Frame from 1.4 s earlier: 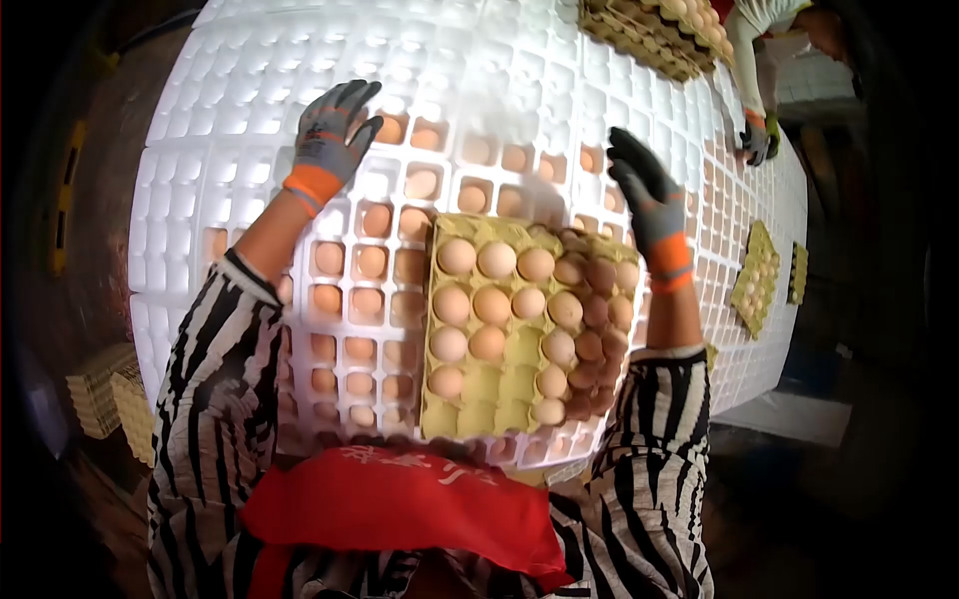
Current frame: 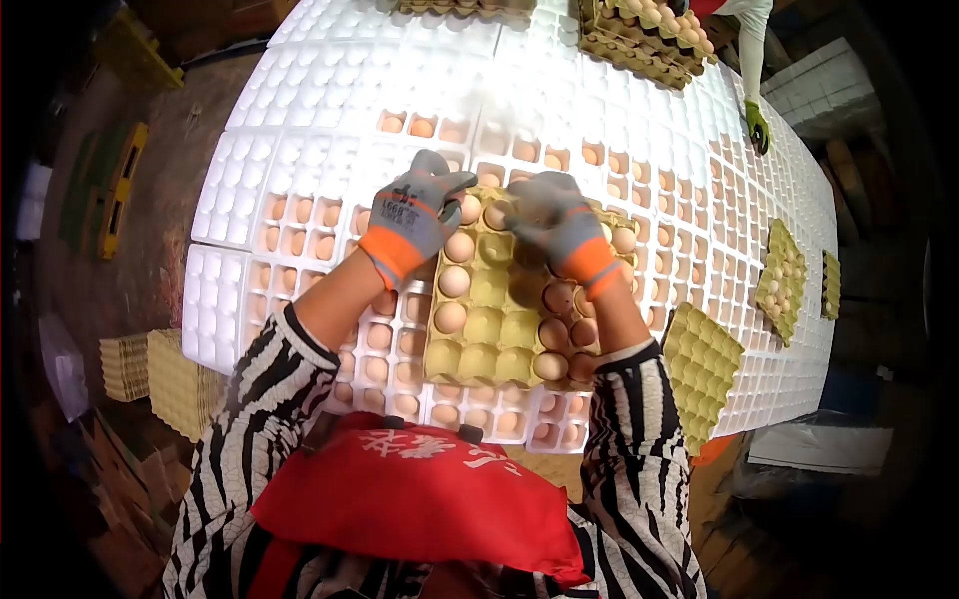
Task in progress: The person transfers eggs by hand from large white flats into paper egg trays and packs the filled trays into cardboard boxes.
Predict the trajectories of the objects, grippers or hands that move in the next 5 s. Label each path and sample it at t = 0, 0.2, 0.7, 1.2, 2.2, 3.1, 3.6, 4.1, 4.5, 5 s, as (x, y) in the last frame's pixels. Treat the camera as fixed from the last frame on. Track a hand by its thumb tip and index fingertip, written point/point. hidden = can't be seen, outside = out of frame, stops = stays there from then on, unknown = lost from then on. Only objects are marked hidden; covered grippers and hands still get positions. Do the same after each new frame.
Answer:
pale egg: (498, 214) (542, 201) (627, 179) (557, 125) hidden hidden hidden hidden hidden hidden
pair of brown eggs: (463, 228) (463, 228) (464, 224) (530, 115) (428, 107) (428, 107) hidden hidden hidden hidden
pale speckled egg: hidden hidden hidden hidden hidden (608, 299) (695, 301) (744, 334) (761, 338) (781, 319)
left hand: (454, 206)/(471, 183) (475, 222)/(476, 194) (456, 224)/(463, 198) (527, 127)/(521, 107) (412, 108)/(413, 91) (445, 312)/(460, 282) (515, 350)/(530, 310) stops
right hand: (514, 226)/(517, 191) (513, 220)/(511, 200) (627, 188)/(631, 179) (570, 131)/(562, 115) (476, 98)/(472, 79) (595, 312)/(601, 284) (709, 312)/(704, 293) (735, 337)/(754, 327) (760, 337)/(767, 338) (784, 325)/(792, 329)

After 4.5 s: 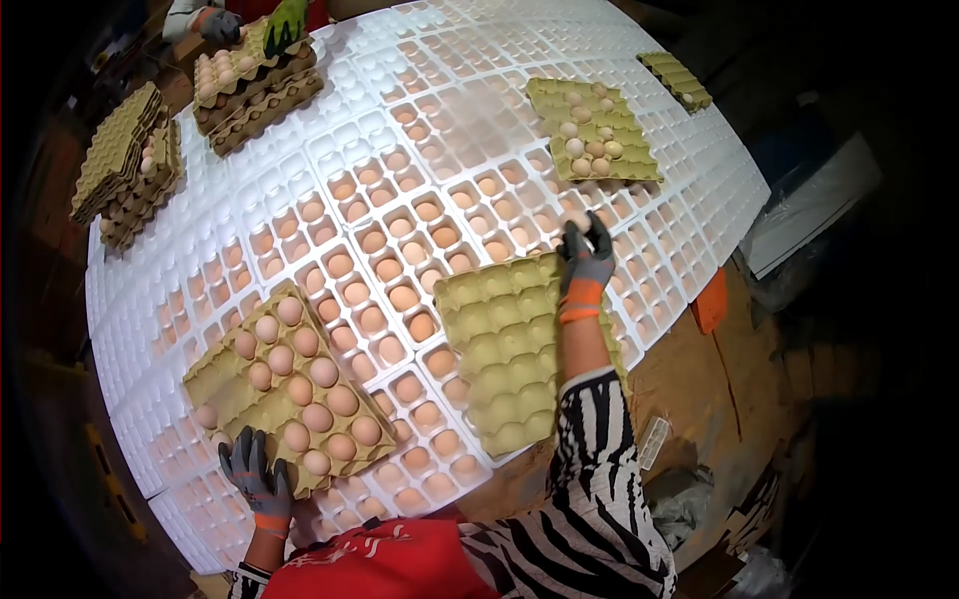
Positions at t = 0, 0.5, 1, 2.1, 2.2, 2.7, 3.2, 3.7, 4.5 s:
pale speckled egg: (577, 223) (619, 165) hidden hidden hidden hidden hidden hidden hidden
handful of brown eggs: hidden hidden (348, 441) (365, 408) (350, 405) (348, 382) (158, 423) hidden hidden
handful of brown eggs: hidden hidden (299, 452) (268, 438) (284, 427) (283, 422) (148, 429) hidden hidden
left hand: (278, 465)/(260, 435) (277, 465)/(259, 436) (275, 472)/(250, 444) (280, 437)/(269, 411) (298, 437)/(288, 413) (300, 440)/(294, 424) (156, 432)/(143, 422) (144, 391)/(137, 376) (197, 459)/(175, 434)
right hand: (571, 225)/(589, 214) (627, 168)/(644, 162) (413, 404)/(399, 376) (355, 437)/(346, 391) (339, 435)/(321, 393) (346, 405)/(344, 374) (156, 431)/(149, 413) (150, 356)/(146, 341) (318, 393)/(293, 365)

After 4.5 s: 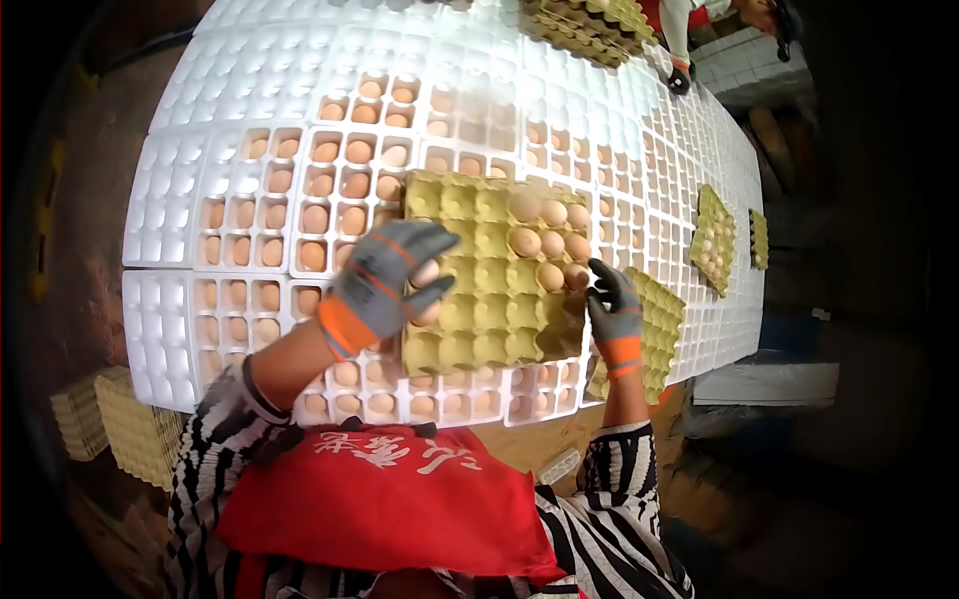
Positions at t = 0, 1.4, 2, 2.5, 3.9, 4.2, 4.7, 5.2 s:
handful of brown eggs: (563, 277) (593, 242) (585, 147) (240, 169) hidden hidden hidden hidden
handful of brown eggs: (536, 228) (555, 213) (348, 179) (199, 176) hidden hidden hidden hidden
pair of brown eggs: hidden hidden hidden hidden (422, 231) (423, 233) (382, 227) (401, 258)
pair of light brown eggs: hidden hidden hidden hidden hidden (555, 213) (556, 213) (473, 285)
left hand: (441, 280)/(453, 237) (528, 216)/(535, 190) (535, 194)/(542, 180) (217, 187)/(207, 172) (234, 151)/(229, 127) (436, 244)/(452, 216) (405, 210)/(413, 207) (408, 273)/(403, 243)
right hand: (591, 293)/(593, 263) (591, 259)/(603, 238) (587, 159)/(577, 128) (235, 183)/(233, 156) (526, 228)/(537, 188) (581, 228)/(578, 201) (560, 224)/(561, 195) (458, 327)/(450, 297)

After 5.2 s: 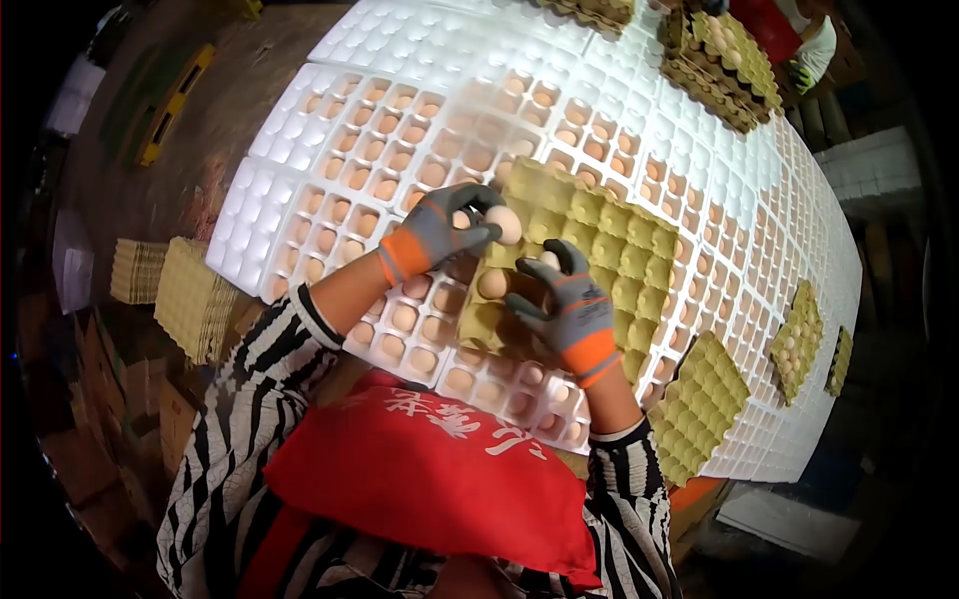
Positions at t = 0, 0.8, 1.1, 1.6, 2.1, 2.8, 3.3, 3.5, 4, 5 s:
yellow-green paper egg tray: (577, 270) (577, 270) (577, 270) (577, 270) (577, 270) (732, 406) (698, 407) (701, 412) (700, 394) (700, 394)
pair of brown eggs: (494, 225) (276, 199) (284, 193) (287, 190) (287, 190) hidden hidden hidden hidden hidden
pair of light brown eggs: (548, 264) (280, 152) (296, 134) hidden hidden hidden hidden hidden hidden hidden
handful of brown eggs: hidden hidden hidden hidden hidden (511, 338) (511, 338) (511, 338) (484, 325) (509, 247)
handful of pale brown eggs: hidden hidden hidden hidden hidden (568, 359) (568, 359) (568, 359) (534, 345) (542, 278)
left hand: (493, 229)/(499, 205) (260, 192)/(256, 176) (270, 209)/(268, 189) (255, 209)/(251, 188) (274, 204)/(269, 185) (560, 308)/(570, 268) (474, 305)/(471, 274) (472, 331)/(478, 299) (484, 325)/(484, 301) (505, 274)/(510, 254)
right hand: (520, 298)/(524, 268) (278, 163)/(278, 139) (294, 134)/(294, 125) (275, 135)/(267, 120) (526, 231)/(537, 191) (710, 479)/(711, 473) (665, 463)/(661, 466) (672, 449)/(688, 446) (538, 360)/(548, 329) (537, 297)/(541, 269)

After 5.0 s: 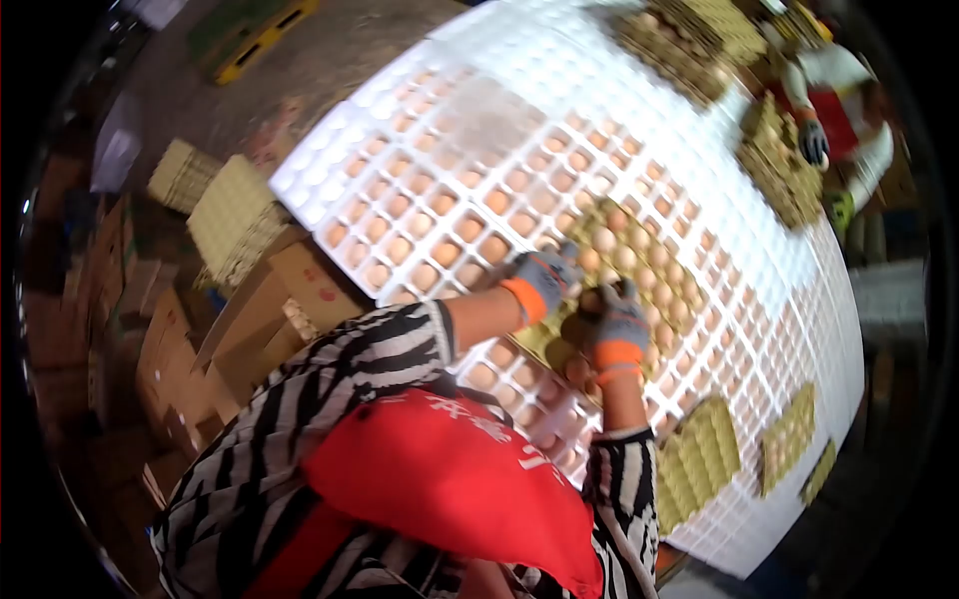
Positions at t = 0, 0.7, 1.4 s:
handful of brown eggs: (569, 267) (301, 200) (274, 166)
handful of pale brown eggs: (593, 301) (322, 170) (300, 162)
left hand: (558, 289)/(567, 273) (305, 211)/(297, 189) (282, 152)/(270, 137)
right hand: (585, 316)/(595, 292) (320, 186)/(319, 159) (307, 145)/(297, 132)

